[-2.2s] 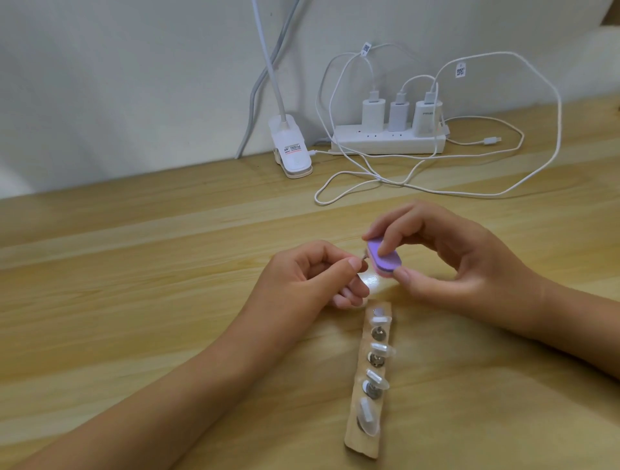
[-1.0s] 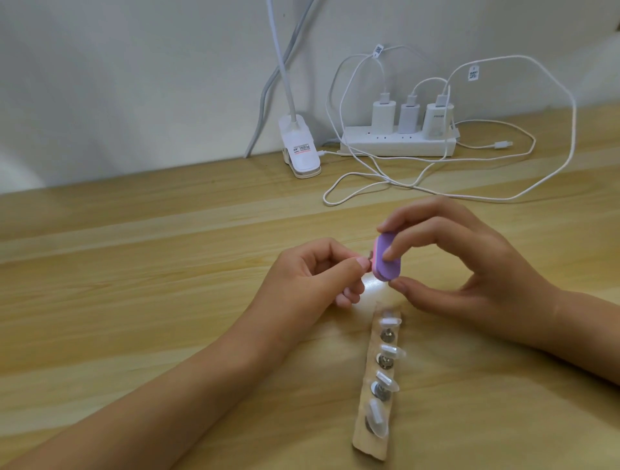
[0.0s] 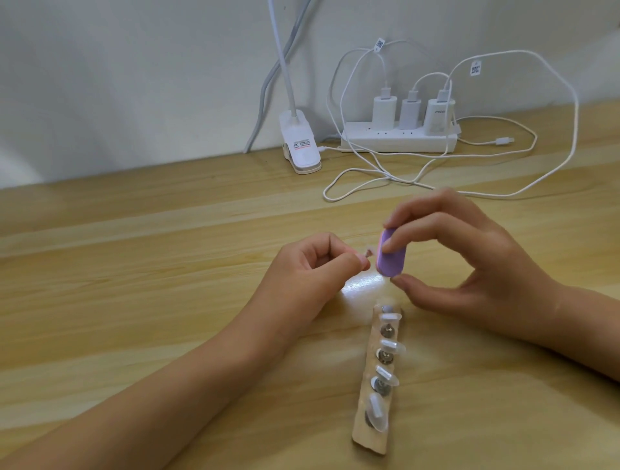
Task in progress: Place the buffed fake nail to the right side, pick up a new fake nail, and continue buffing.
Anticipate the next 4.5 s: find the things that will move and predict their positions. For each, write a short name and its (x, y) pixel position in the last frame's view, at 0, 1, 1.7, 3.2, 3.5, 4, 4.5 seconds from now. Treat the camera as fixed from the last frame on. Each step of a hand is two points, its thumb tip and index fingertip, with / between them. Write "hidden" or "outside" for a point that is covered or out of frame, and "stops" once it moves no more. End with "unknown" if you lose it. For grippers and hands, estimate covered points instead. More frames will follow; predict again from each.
purple and pink nail buffer: (390, 254) (395, 253) (399, 231) (412, 218) (401, 234) (388, 268) (392, 243)
fake nail on metal stand: (368, 255) (377, 259) (405, 299) (410, 306) stops
fake nail on metal stand: (389, 325) (389, 325) (389, 325) (364, 242) (368, 245) (372, 250) (376, 256)
left hand: (366, 258)/(361, 268) (377, 263)/(378, 262) (401, 308)/(409, 297) (375, 257)/(372, 259) (368, 261)/(376, 255) (377, 273)/(376, 277) (375, 269)/(374, 270)
right hand: (394, 267)/(387, 244) (398, 265)/(383, 240) (397, 238)/(389, 222) (423, 200)/(394, 206) (399, 252)/(389, 210) (391, 276)/(381, 247) (391, 254)/(383, 232)

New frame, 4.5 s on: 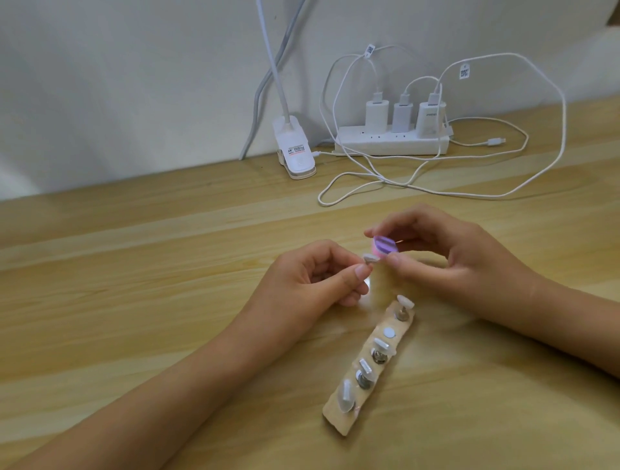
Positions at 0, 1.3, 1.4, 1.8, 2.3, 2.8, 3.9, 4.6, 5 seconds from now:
right hand: (384, 257)/(376, 236) (391, 242)/(371, 235) (393, 237)/(370, 232) (394, 244)/(372, 230) (390, 249)/(370, 239) (400, 240)/(376, 233) (389, 246)/(364, 235) (387, 244)/(366, 237) (393, 246)/(367, 235)

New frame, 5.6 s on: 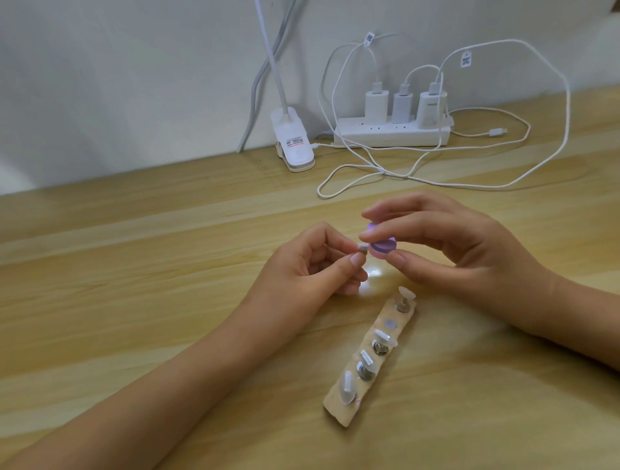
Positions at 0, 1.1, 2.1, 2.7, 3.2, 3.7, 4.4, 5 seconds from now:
fake nail on metal stand: (363, 248) (363, 248) (374, 253) (379, 259) (378, 255) (372, 250) (371, 253) (376, 256)
left hand: (364, 260)/(361, 258) (361, 260)/(358, 258) (371, 265)/(356, 255) (376, 272)/(358, 264) (374, 269)/(368, 259) (368, 264)/(364, 261) (368, 266)/(362, 263) (373, 270)/(364, 267)
right hand: (383, 255)/(367, 235) (392, 251)/(386, 237) (401, 225)/(381, 229) (398, 234)/(377, 236) (402, 233)/(379, 229) (399, 232)/(372, 227) (402, 224)/(368, 223) (398, 225)/(369, 226)

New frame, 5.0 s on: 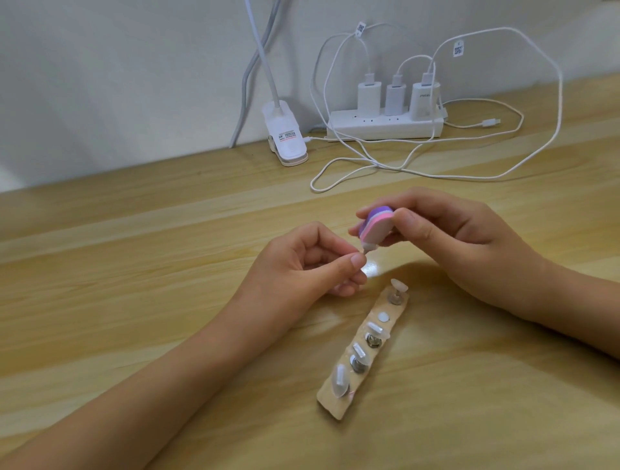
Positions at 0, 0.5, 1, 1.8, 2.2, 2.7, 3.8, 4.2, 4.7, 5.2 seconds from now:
purple and pink nail buffer: (376, 225) (373, 236) (382, 225) (372, 226) (371, 228) (377, 221) (371, 237) (380, 220) (382, 213) (370, 242)
fake nail on metal stand: (368, 248) (371, 253) (373, 255) (367, 247) (364, 245) (364, 241) (360, 236) (357, 230) (358, 240) (362, 249)
left hand: (365, 263)/(356, 260) (368, 266)/(353, 263) (366, 265)/(352, 265) (364, 261)/(349, 261) (362, 258)/(348, 258) (359, 255)/(347, 256) (353, 250)/(342, 251) (349, 243)/(343, 228) (362, 254)/(359, 249) (365, 264)/(354, 260)
right hand: (390, 217)/(360, 219) (390, 224)/(359, 222) (397, 210)/(365, 215) (394, 217)/(362, 219) (394, 220)/(363, 218) (395, 216)/(367, 213) (388, 228)/(364, 224) (396, 209)/(372, 215) (398, 203)/(374, 205) (387, 229)/(363, 224)

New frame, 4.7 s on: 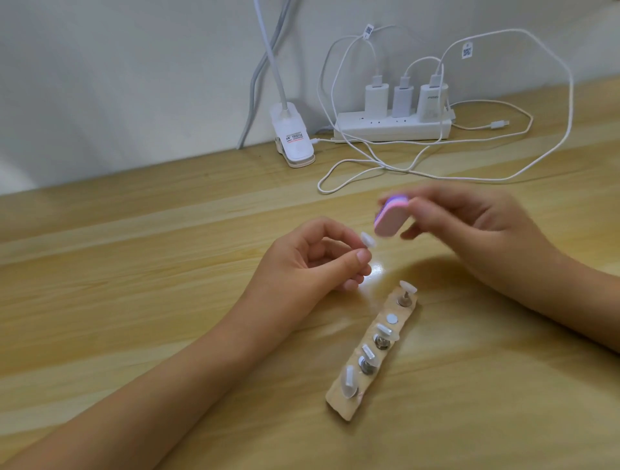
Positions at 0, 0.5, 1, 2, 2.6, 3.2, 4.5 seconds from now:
purple and pink nail buffer: (391, 215) (379, 244) (378, 244) (385, 228) (376, 240) stops
fake nail on metal stand: (367, 241) (371, 250) stops
left hand: (371, 256)/(367, 251) (374, 266)/(363, 261) (373, 263)/(361, 263) (369, 261)/(367, 258) stops
right hand: (408, 205)/(382, 206) (396, 231)/(371, 225) (389, 228)/(372, 226) (400, 235)/(377, 206) (388, 244)/(375, 237) (390, 242)/(379, 234) (389, 236)/(377, 235)

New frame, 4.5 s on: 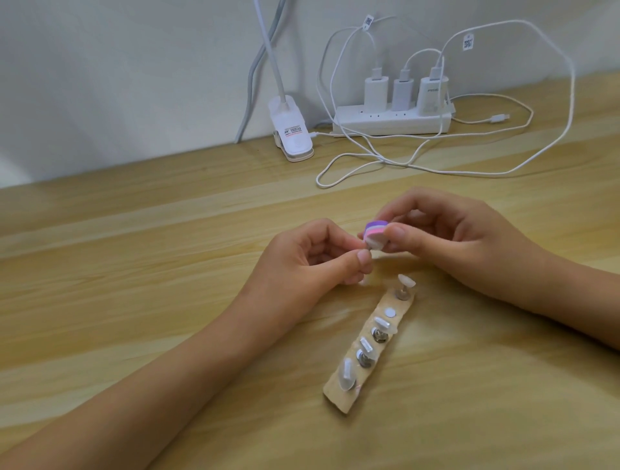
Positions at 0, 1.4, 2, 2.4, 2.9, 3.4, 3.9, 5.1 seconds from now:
purple and pink nail buffer: (376, 233) (377, 236) (378, 231) (381, 227) (382, 219) (376, 233) (381, 224) (375, 235)
fake nail on metal stand: (374, 244) (373, 244) (370, 241) (367, 239) (364, 235) (371, 246) stops
left hand: (370, 258)/(365, 255) (369, 257)/(363, 255) (363, 255)/(359, 251) (362, 252)/(359, 249) (363, 247)/(357, 245) (371, 257)/(365, 256) (371, 259)/(365, 257) (370, 255)/(368, 251)
right hand: (388, 229)/(376, 228) (389, 230)/(378, 230) (389, 231)/(379, 227) (387, 219)/(380, 223) (392, 220)/(383, 216) (389, 235)/(375, 227) (393, 231)/(376, 223) (384, 231)/(374, 229)

